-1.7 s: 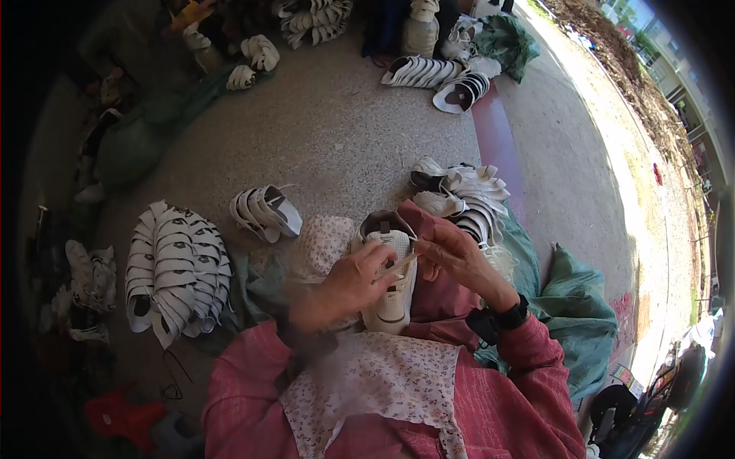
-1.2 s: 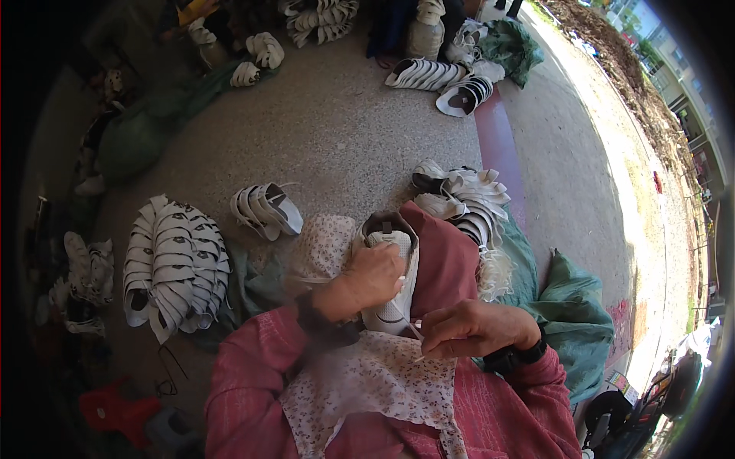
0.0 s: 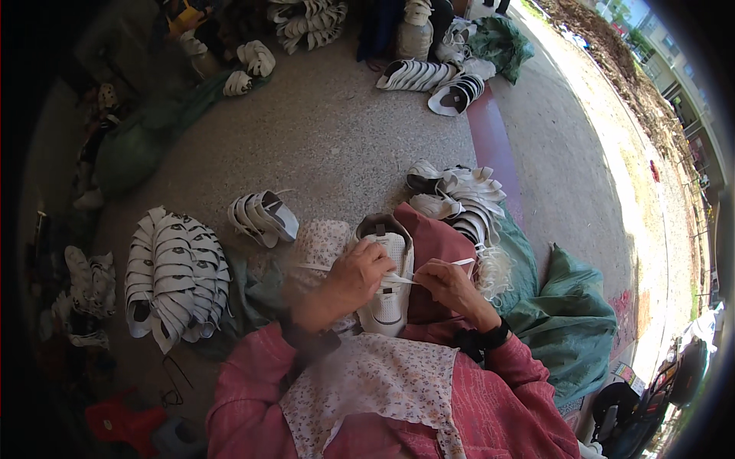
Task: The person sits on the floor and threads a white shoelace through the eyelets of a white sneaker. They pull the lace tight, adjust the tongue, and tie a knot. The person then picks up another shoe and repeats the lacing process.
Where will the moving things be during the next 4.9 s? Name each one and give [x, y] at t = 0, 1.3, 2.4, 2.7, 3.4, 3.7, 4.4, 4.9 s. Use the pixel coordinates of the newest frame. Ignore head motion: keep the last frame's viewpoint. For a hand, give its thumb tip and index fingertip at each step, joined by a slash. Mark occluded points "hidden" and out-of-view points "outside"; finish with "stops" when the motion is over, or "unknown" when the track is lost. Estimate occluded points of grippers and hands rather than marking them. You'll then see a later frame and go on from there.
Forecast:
white shoelace: [402, 280] [404, 274] [402, 283] [400, 281] [358, 261] [338, 263] [363, 270] [389, 272]
left hand: [384, 276]/[391, 268] [390, 279]/[396, 271] [378, 257]/[375, 234] [386, 272]/[385, 252] [233, 207]/[232, 209] [221, 237]/[216, 233] [342, 286]/[353, 263] [311, 281]/[348, 276]
right hand: [422, 280]/[420, 280] [416, 272]/[409, 256] [412, 274]/[412, 263] [409, 276]/[412, 262] [404, 272]/[405, 262] [409, 263]/[405, 254] [388, 253]/[389, 249] [537, 245]/[538, 242]

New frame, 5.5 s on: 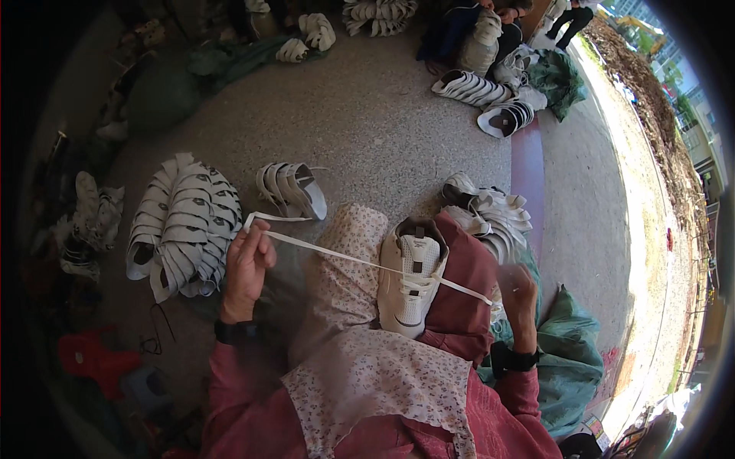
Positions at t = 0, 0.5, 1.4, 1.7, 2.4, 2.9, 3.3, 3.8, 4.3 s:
white shoelace: [396, 272] [365, 283] [395, 278] [397, 281] [404, 285] [408, 280] [432, 278] [433, 274] [439, 296]
left hand: [253, 228]/[264, 226] [179, 243]/[189, 229] [388, 276]/[386, 273] [389, 273]/[384, 272] [394, 271]/[404, 254] [401, 281]/[395, 268] [403, 284]/[401, 276] [403, 282]/[408, 273] [418, 298]/[416, 292]
right hand: [503, 275]/[503, 272] [412, 285]/[411, 282] [414, 276]/[408, 266] [415, 277]/[408, 268] [412, 277]/[406, 271] [433, 260]/[431, 256] [513, 226]/[505, 239] [637, 244]/[636, 244] [675, 353]/[645, 371]

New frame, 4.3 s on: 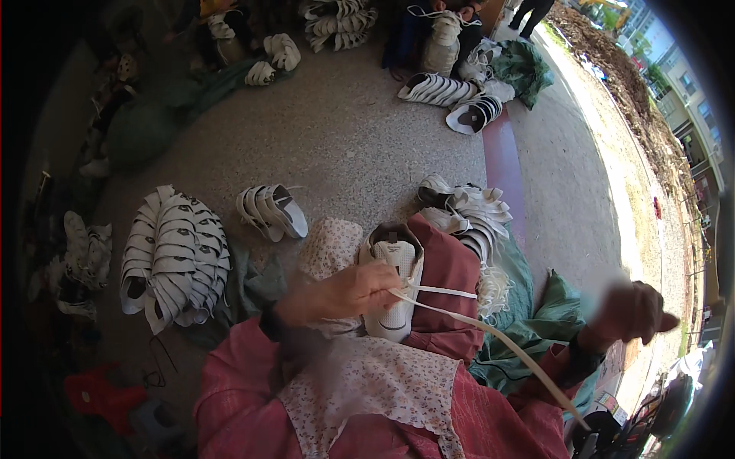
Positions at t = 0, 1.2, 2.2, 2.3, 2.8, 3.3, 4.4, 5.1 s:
white shoelace: [416, 296] [410, 285] [393, 288] [391, 288] [384, 286] [385, 288] [390, 273] [392, 280]
left hand: [394, 300]/[393, 295] [387, 264]/[384, 239] [384, 276]/[397, 250] [386, 273]/[399, 249] [396, 254]/[403, 242] [333, 247]/[329, 234] [383, 272]/[386, 261] [383, 266]/[380, 265]
right hand: [668, 317]/[638, 341] [558, 268]/[556, 257] [403, 278]/[401, 273] [406, 277]/[404, 271] [399, 273]/[393, 265] [388, 183]/[381, 187] [408, 283]/[407, 272] [405, 269]/[405, 267]

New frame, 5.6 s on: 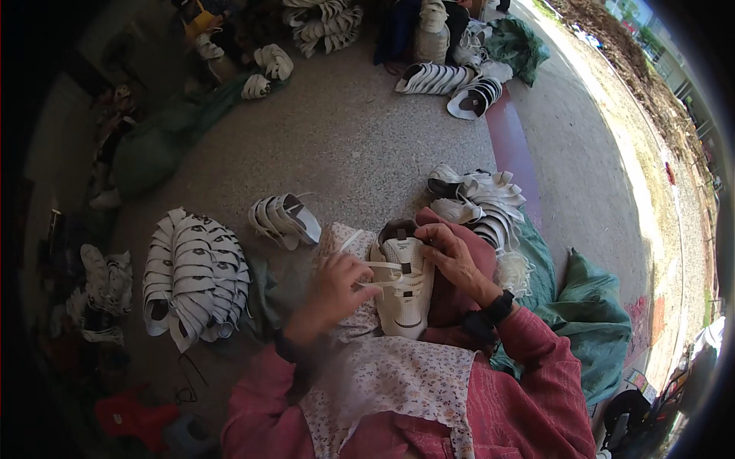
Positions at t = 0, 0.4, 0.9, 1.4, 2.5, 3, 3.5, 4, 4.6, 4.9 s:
white shoelace: [390, 275] [371, 279] [354, 288] [394, 272] [400, 273] [404, 275] [399, 284] [420, 269] stops
left hand: [370, 284]/[362, 275] [248, 296]/[258, 319] [94, 321]/[119, 340] [393, 265]/[394, 258] [402, 268]/[402, 264] [400, 264]/[399, 246] [401, 271]/[408, 253] [396, 249]/[403, 249] [383, 265]/[385, 229] [397, 264]/[409, 238]
right hand: [424, 251]/[420, 237] [408, 246]/[412, 236] [403, 252]/[410, 246] [402, 254]/[410, 245] [405, 248]/[403, 246] [408, 247]/[407, 245] [419, 278]/[421, 271] [557, 224]/[550, 228] [547, 244]/[542, 243] [474, 249]/[469, 248]

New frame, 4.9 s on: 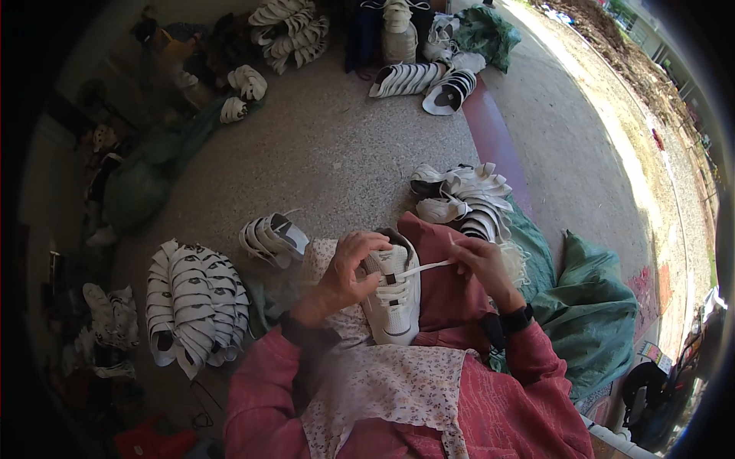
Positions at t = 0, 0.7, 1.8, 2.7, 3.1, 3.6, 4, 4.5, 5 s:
white shoelace: [407, 275] [409, 282] [408, 282] [381, 275] [391, 276] [393, 283] [392, 283] [386, 277] [384, 279]
left hand: [379, 274]/[387, 247] [401, 272]/[401, 265] [399, 271]/[396, 267] [356, 271]/[354, 253] [383, 270]/[384, 257] [392, 269]/[386, 256] [390, 262]/[384, 259] [373, 251]/[380, 254] [372, 279]/[371, 250]
right hand: [458, 248]/[454, 248] [425, 279]/[421, 279] [417, 269]/[408, 256] [412, 277]/[409, 272] [421, 266]/[417, 261] [416, 283]/[414, 277] [420, 282]/[418, 278] [427, 288]/[428, 281] [391, 267]/[387, 249]

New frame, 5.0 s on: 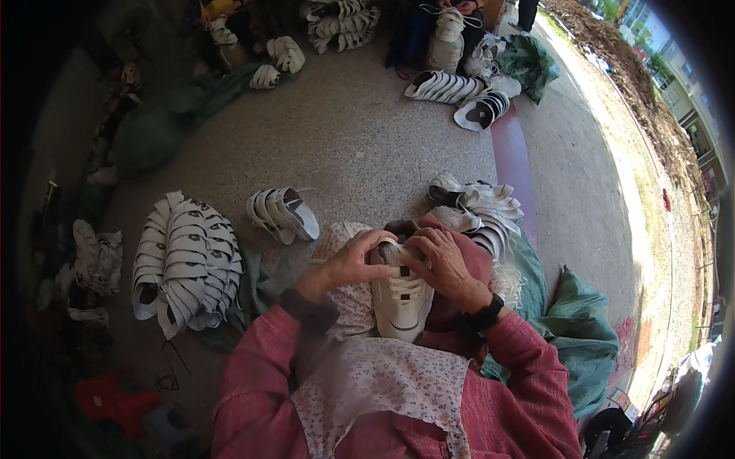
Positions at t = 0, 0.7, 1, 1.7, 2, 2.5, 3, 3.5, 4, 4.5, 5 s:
white shoelace: [402, 272] [406, 268] [415, 268] [391, 272] [364, 276] [387, 278] [392, 277] [382, 276] [390, 278] [417, 264] [424, 263]
left hand: [391, 270]/[394, 242] [358, 277]/[359, 263] [350, 269]/[373, 268] [223, 268]/[229, 258] [214, 272]/[224, 267] [378, 276]/[375, 276] [385, 274]/[376, 274] [384, 275]/[385, 258] [383, 277]/[385, 266] [388, 284]/[389, 277] [399, 270]/[407, 254]
right hand: [411, 262]/[411, 244] [465, 242]/[454, 249] [578, 257]/[566, 267] [525, 257]/[528, 245] [397, 273]/[402, 261] [391, 284]/[400, 275] [393, 289]/[402, 280] [397, 288]/[399, 277] [397, 271]/[394, 265] [490, 209]/[484, 217] [560, 201]/[553, 197]

